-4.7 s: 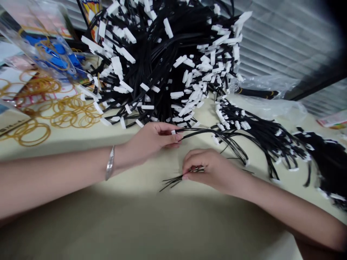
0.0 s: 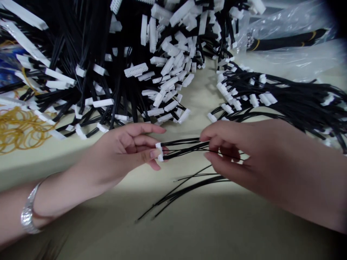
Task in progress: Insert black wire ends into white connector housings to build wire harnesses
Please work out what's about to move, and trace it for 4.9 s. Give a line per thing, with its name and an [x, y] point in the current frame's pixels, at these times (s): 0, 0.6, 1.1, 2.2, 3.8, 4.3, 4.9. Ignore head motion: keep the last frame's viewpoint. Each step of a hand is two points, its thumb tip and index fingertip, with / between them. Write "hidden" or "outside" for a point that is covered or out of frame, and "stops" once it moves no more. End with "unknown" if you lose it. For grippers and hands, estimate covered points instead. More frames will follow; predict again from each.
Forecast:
black wire harness with white connectors: [201, 145] [216, 149] [223, 143] [230, 150] [232, 148] [189, 149] [188, 148]
single black wire: [211, 151] [216, 148] [225, 145] hidden hidden hidden hidden
single black wire: [206, 174] [206, 174] [185, 180] hidden [158, 171] [204, 155] [204, 156]
right hand: [212, 153]/[207, 149] [183, 154]/[180, 160] [201, 181]/[203, 192] unknown

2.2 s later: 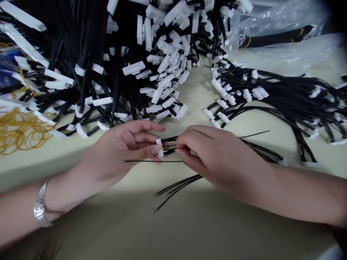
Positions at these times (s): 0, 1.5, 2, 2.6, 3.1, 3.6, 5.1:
black wire harness with white connectors: [225, 140] [227, 138] [187, 142] [186, 141] [185, 141] [178, 145] [210, 139]
small bunch of loose black wires: [192, 179] [192, 179] [192, 179] [192, 179] [192, 179] [192, 179] [215, 170]
single black wire: hidden [159, 162] [202, 147] [202, 147] [205, 146] [189, 154] hidden
left hand: [165, 146]/[165, 131] [164, 146]/[161, 132] [165, 146]/[162, 134] [165, 147]/[162, 134] [165, 144]/[160, 132] [163, 147]/[161, 133] [162, 145]/[155, 137]

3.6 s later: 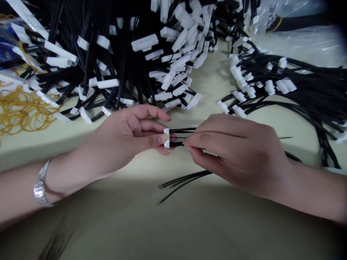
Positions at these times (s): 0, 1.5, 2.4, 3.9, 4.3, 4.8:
black wire harness with white connectors: [189, 137] [228, 132] [234, 137] [227, 137] stops
small bunch of loose black wires: [201, 174] [227, 167] [202, 139] stops
left hand: [172, 138]/[170, 123] [170, 136]/[164, 127] [173, 138]/[168, 130] [174, 139]/[165, 129] [173, 140]/[166, 130] [175, 139]/[168, 130]
right hand: [194, 141]/[193, 150] [182, 180]/[179, 186] [199, 141]/[199, 153] [191, 142]/[194, 149] stops

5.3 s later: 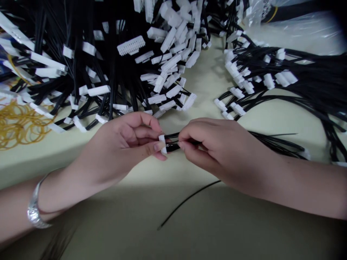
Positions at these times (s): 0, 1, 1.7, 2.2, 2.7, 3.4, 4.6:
black wire harness with white connectors: [230, 137] [232, 137] [235, 138] [244, 135] [245, 136] [237, 135] [235, 139]
single curved black wire: [209, 186] [209, 186] [209, 186] [209, 186] [209, 186] [209, 186] [227, 172]
left hand: [166, 143]/[161, 135] [167, 143]/[147, 141] [166, 144]/[152, 142] [167, 146]/[157, 139] [166, 145]/[158, 139] [170, 144]/[164, 138] [168, 145]/[169, 131]
right hand: [180, 143]/[186, 153] [185, 145]/[183, 155] [186, 144]/[190, 155] [187, 144]/[189, 152] [186, 143]/[189, 152] [174, 141]/[176, 149] [177, 200]/[177, 209]

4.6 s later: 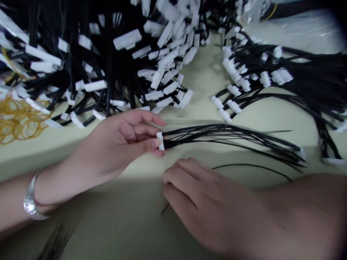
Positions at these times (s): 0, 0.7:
black wire harness with white connectors: [230, 133] [241, 136]
single curved black wire: [222, 166] [189, 140]
right hand: [173, 192]/[173, 201] [183, 142]/[186, 146]

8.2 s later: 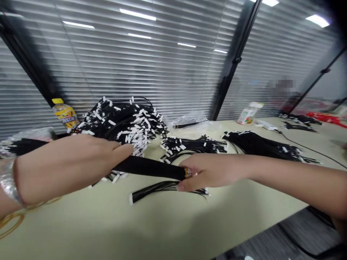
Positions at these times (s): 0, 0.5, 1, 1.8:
thick bundle of black wires with metal terminals: [144, 166] [137, 164] [125, 163] [104, 162]
right hand: [178, 191]/[186, 191] [172, 176]/[187, 183] [180, 163]/[168, 152] [153, 178]/[158, 180]

